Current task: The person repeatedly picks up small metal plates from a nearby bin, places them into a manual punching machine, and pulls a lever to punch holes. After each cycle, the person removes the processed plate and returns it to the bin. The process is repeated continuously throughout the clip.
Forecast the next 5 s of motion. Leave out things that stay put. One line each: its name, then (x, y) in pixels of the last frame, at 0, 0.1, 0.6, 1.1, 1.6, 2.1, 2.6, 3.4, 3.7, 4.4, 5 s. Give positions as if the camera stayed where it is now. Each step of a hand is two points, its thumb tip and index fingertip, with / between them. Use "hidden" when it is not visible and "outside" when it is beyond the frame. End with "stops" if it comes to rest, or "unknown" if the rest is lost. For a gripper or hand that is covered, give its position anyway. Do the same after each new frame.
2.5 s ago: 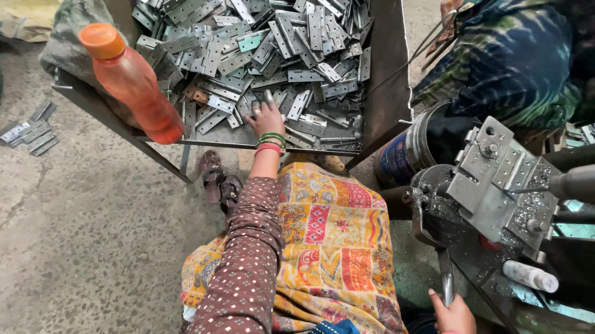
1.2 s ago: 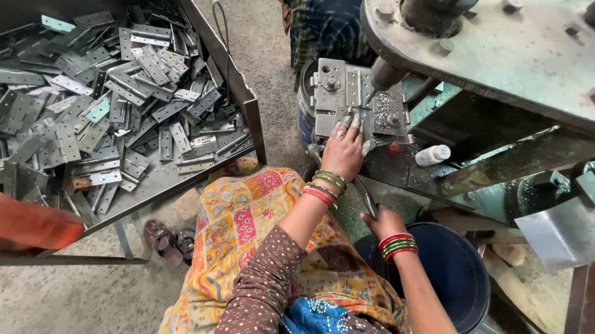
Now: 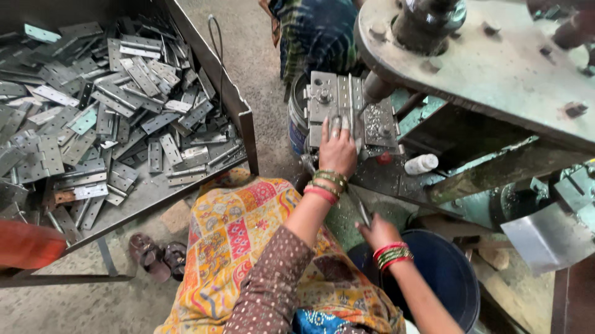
metal machine lever: (361, 208) (362, 204) (362, 204) (352, 210) (351, 210) (359, 208) (360, 208) (360, 208) (357, 209) (348, 213) (348, 212)
steel hinge plate: (348, 125) (348, 116) (349, 116) (346, 114) (347, 108) (349, 99) (348, 110) (340, 132) (348, 139) (345, 125) (345, 116)
left hand: (350, 140)/(346, 131) (352, 137)/(347, 130) (352, 132)/(347, 124) (349, 141)/(346, 135) (349, 133)/(345, 129) (351, 124)/(347, 123) (351, 140)/(348, 138) (351, 142)/(352, 124) (348, 158)/(340, 138) (348, 147)/(344, 137) (347, 141)/(344, 136)
right hand: (357, 224)/(370, 222) (358, 223)/(372, 222) (357, 220)/(371, 220) (351, 225)/(361, 224) (350, 226)/(359, 223) (355, 223)/(368, 224) (358, 223)/(371, 225) (356, 222)/(370, 223) (354, 224)/(369, 225) (349, 226)/(358, 222) (348, 228)/(359, 224)

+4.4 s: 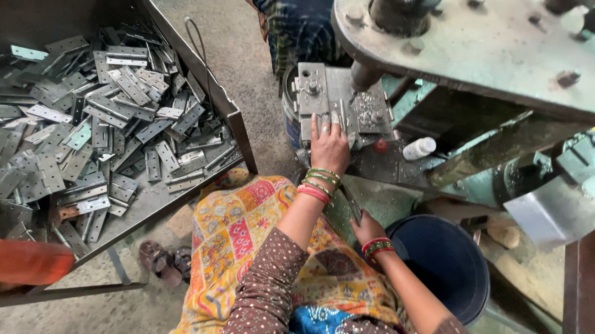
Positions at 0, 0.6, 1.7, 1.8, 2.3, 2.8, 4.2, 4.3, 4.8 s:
metal machine lever: (352, 204) (353, 204) (356, 202) (354, 198) (363, 191) (369, 194) (363, 193) (377, 203) (369, 198)
steel hinge plate: (339, 117) (338, 107) (343, 87) (339, 83) stops
steel hinge plate: hidden hidden hidden hidden (153, 164) (161, 155) (322, 118) (343, 132) (339, 119)
left hand: (343, 138)/(339, 129) (343, 132)/(340, 128) (343, 116)/(340, 113) (344, 119)/(342, 119) (188, 150)/(169, 147) (171, 162)/(164, 156) (337, 146)/(332, 140) (360, 153)/(351, 143) (354, 140)/(350, 130)
right hand: (353, 218)/(363, 213) (353, 220)/(364, 215) (355, 216)/(364, 212) (353, 216)/(364, 211) (362, 212)/(375, 215) (367, 215)/(376, 219) (355, 205)/(369, 201) (353, 203)/(367, 198) (362, 212)/(379, 217)

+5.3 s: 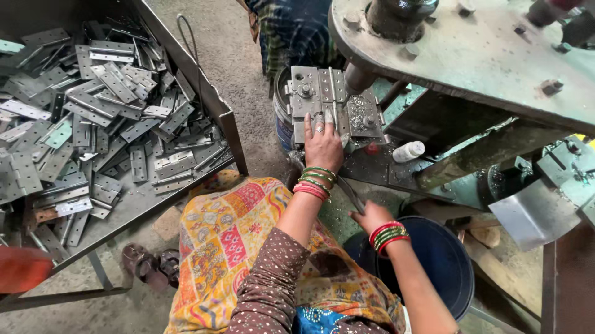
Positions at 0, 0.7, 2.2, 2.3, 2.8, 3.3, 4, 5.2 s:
steel hinge plate: (334, 120) (331, 115) (331, 92) (330, 90) (340, 136) (352, 140) (310, 125) (328, 113)
left hand: (335, 136)/(330, 123) (335, 133)/(330, 123) (335, 116)/(330, 119) (333, 116)/(330, 118) (336, 159)/(335, 151) (342, 155)/(344, 144) (317, 140)/(309, 119) (332, 133)/(329, 129)

